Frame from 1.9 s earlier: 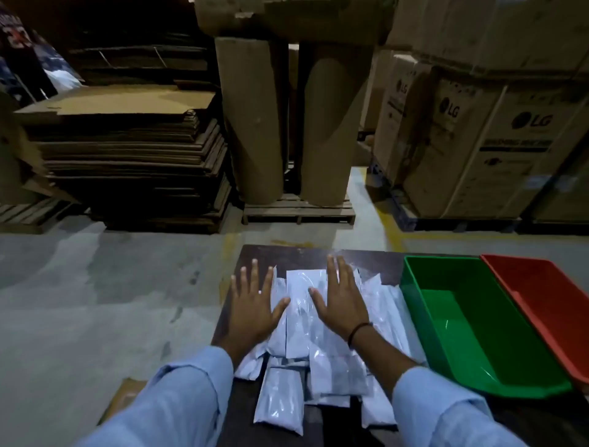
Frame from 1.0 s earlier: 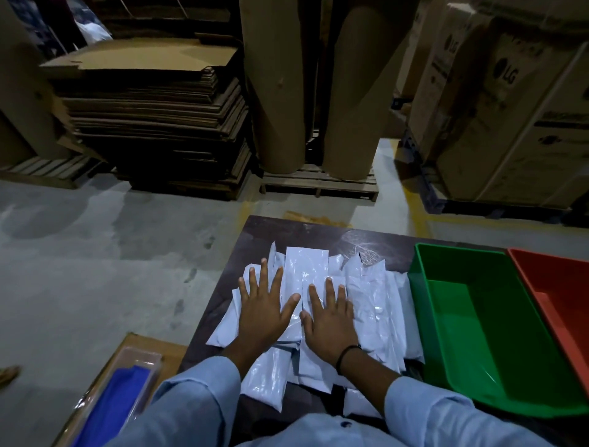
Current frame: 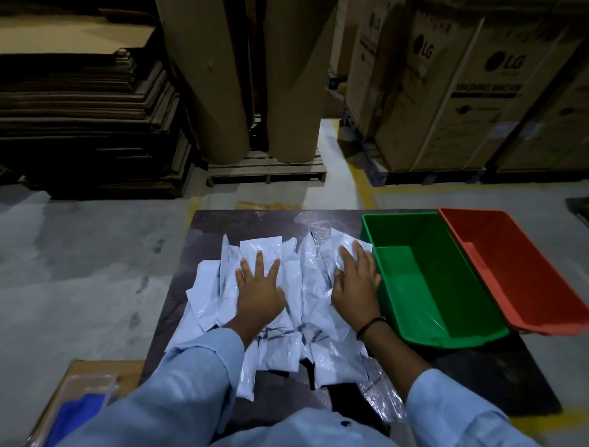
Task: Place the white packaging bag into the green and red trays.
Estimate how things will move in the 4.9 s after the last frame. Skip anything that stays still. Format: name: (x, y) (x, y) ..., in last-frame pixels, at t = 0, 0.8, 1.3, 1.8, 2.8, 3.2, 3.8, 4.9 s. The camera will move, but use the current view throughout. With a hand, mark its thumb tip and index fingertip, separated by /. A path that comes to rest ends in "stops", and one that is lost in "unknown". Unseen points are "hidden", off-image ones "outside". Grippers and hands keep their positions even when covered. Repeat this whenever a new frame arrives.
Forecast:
white packaging bag: (341, 284) (364, 280) (436, 287) (427, 283) (428, 295) stops
white packaging bag: (263, 281) (296, 249) (348, 258) (354, 257) (398, 245) (410, 282) (401, 290) (401, 292)
left hand: (279, 285)/(275, 257) (308, 254)/(311, 225) (357, 263)/(363, 235) (369, 260)/(365, 232) (409, 251)/(406, 222) (414, 280)/(412, 252) (421, 288)/(399, 266) (287, 251)/(276, 234)
right hand: (339, 273)/(340, 250) (360, 261)/(360, 238) (426, 270)/(427, 246) (418, 273)/(408, 253) (425, 243)/(421, 229) (478, 217)/(471, 205) (466, 236)/(459, 220) (320, 252)/(319, 231)

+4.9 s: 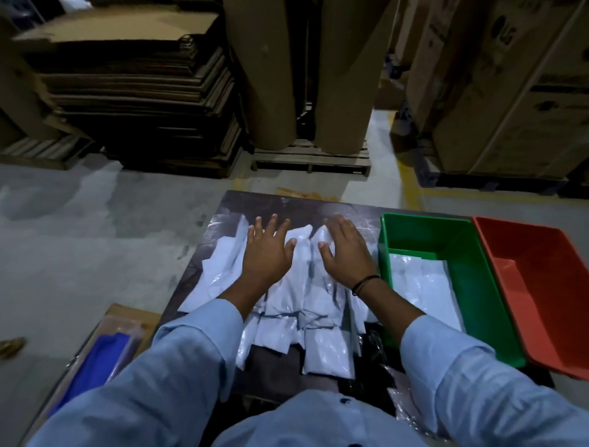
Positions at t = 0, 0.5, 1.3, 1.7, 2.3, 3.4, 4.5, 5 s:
white packaging bag: (292, 275) (292, 275) (288, 274) (288, 272) (296, 243) (480, 251) (533, 307) (544, 318)
white packaging bag: (258, 272) (258, 272) (249, 271) (250, 268) (254, 268) (412, 246) (463, 253) (539, 255)
left hand: (292, 239)/(286, 221) (256, 253)/(249, 233) (267, 272)/(255, 242) (264, 273)/(256, 245) (265, 263)/(266, 242) (426, 246)/(432, 221) (473, 259)/(477, 231) (549, 259)/(543, 229)
right hand: (323, 244)/(328, 223) (276, 259)/(284, 233) (272, 271)/(280, 248) (281, 276)/(283, 246) (296, 251)/(292, 215) (474, 256)/(477, 214) (529, 307)/(513, 274) (541, 276)/(539, 263)

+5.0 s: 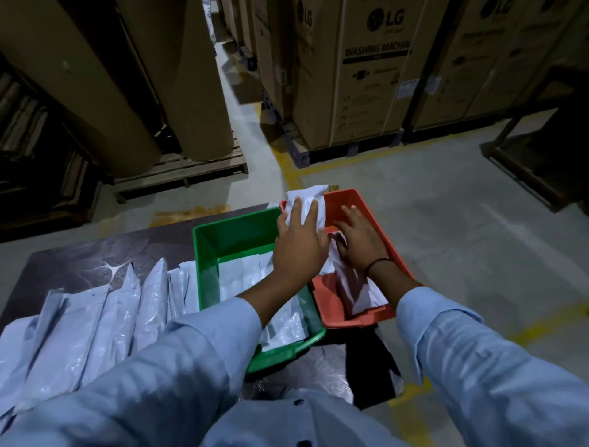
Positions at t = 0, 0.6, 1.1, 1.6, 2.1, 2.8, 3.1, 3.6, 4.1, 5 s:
white packaging bag: (306, 230) (328, 265) (325, 274) stops
white packaging bag: hidden hidden hidden hidden hidden (147, 317) (147, 317) (143, 323) (139, 328) (242, 269)
white packaging bag: hidden hidden hidden hidden hidden (90, 345) (90, 345) (101, 341) (90, 341) (158, 279)
left hand: (319, 230)/(312, 203) (349, 264)/(333, 244) (345, 257)/(329, 241) (290, 237)/(276, 215) (179, 261)/(165, 242) (61, 351)/(48, 329) (61, 359)/(45, 336) (85, 349)/(71, 321) (74, 347)/(73, 318) (161, 289)/(160, 259)
right hand: (340, 239)/(338, 227) (369, 227)/(366, 217) (358, 234)/(356, 222) (312, 233)/(309, 210) (200, 249)/(205, 216) (70, 327)/(84, 285) (73, 350)/(102, 298) (128, 343)/(118, 307) (139, 342)/(120, 313) (246, 281)/(231, 250)

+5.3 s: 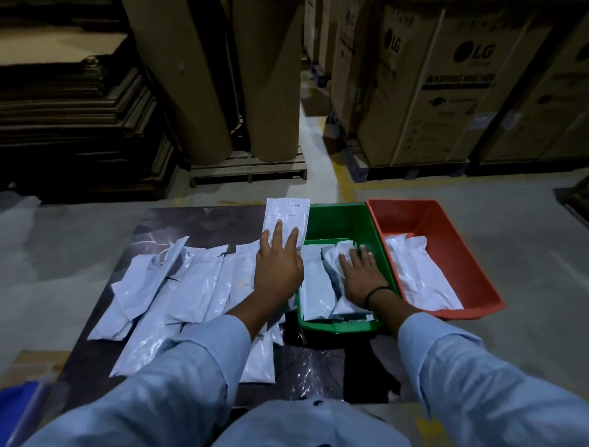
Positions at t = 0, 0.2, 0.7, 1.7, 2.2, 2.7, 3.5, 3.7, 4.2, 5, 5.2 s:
white packaging bag: (346, 279) (347, 280) (357, 285) stops
white packaging bag: (283, 244) (288, 245) (318, 256) (325, 281) stops
white packaging bag: hidden hidden hidden hidden hidden (239, 283) (239, 283) (239, 283) (242, 282) (302, 235) (338, 232)
white packaging bag: hidden hidden hidden hidden hidden (196, 304) (196, 304) (196, 304) (197, 288) (252, 243) (281, 239)
left hand: (295, 251)/(294, 228) (301, 253)/(298, 230) (332, 259)/(325, 237) (335, 253)/(327, 240) (240, 261)/(239, 249) (202, 283)/(197, 269) (214, 292)/(211, 270) (217, 294)/(212, 272) (217, 282)/(217, 260) (270, 247)/(270, 224) (298, 245)/(299, 221)
right hand: (345, 278)/(343, 253) (343, 282)/(346, 259) (348, 258)/(349, 231) (340, 251)/(338, 222) (268, 256)/(268, 230) (219, 285)/(232, 259) (235, 303)/(248, 275) (235, 303)/(246, 275) (244, 291)/(248, 266) (296, 242)/(298, 214) (333, 241)/(334, 214)

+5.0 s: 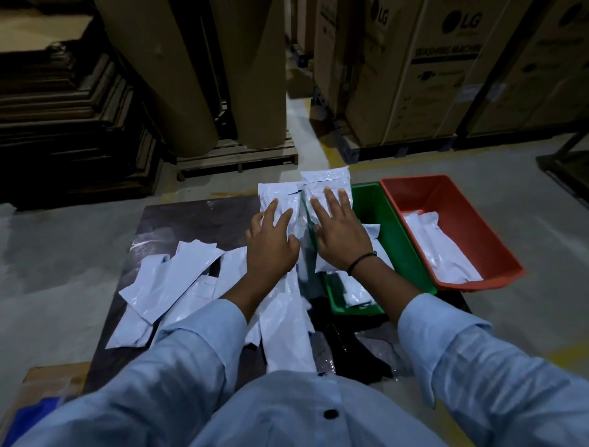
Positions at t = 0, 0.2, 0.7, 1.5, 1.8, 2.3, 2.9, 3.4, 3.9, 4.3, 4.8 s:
white packaging bag: (331, 219) (366, 213) (452, 226) (444, 242) (452, 240) stops
white packaging bag: (281, 232) (310, 225) (363, 215) (408, 205) (443, 222) (427, 240) stops
white packaging bag: hidden hidden hidden hidden hidden hidden hidden (282, 317) (282, 317) (282, 317) (278, 295)
left hand: (295, 235)/(292, 211) (325, 230)/(322, 206) (369, 225)/(366, 200) (421, 210)/(410, 187) (456, 215)/(441, 197) (444, 242)/(423, 226) (383, 203)/(377, 183) (263, 237)/(257, 221) (243, 293)/(229, 275) (251, 302)/(234, 276) (245, 301)/(234, 273)
right hand: (322, 227)/(321, 199) (359, 224)/(357, 195) (435, 222)/(433, 200) (434, 236)/(430, 217) (468, 206)/(466, 187) (469, 223)/(462, 202) (414, 201)/(408, 177) (310, 224)/(303, 196) (267, 292)/(267, 260) (258, 337)/(272, 296) (276, 305)/(268, 263)

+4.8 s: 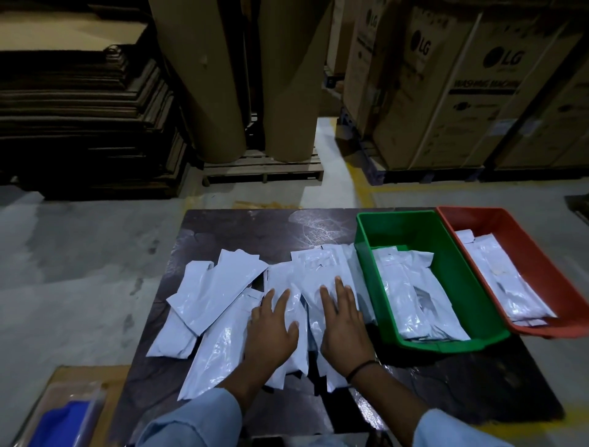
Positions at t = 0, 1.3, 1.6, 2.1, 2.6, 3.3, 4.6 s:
white packaging bag: (329, 318) (330, 309) (331, 309) (345, 255) (422, 252) (427, 282) (442, 298)
white packaging bag: (283, 318) (282, 318) (277, 311) (297, 270) (354, 254) (398, 257) (406, 299)
left hand: (296, 321)/(285, 290) (296, 331)/(292, 293) (285, 315)/(283, 278) (309, 276)/(304, 241) (369, 257)/(364, 225) (413, 260)/(401, 226) (406, 273)/(397, 245)
right hand: (331, 329)/(325, 283) (326, 328)/(326, 289) (320, 312)/(320, 278) (337, 263)/(339, 230) (419, 263)/(418, 227) (413, 297)/(415, 267) (426, 270)/(422, 240)

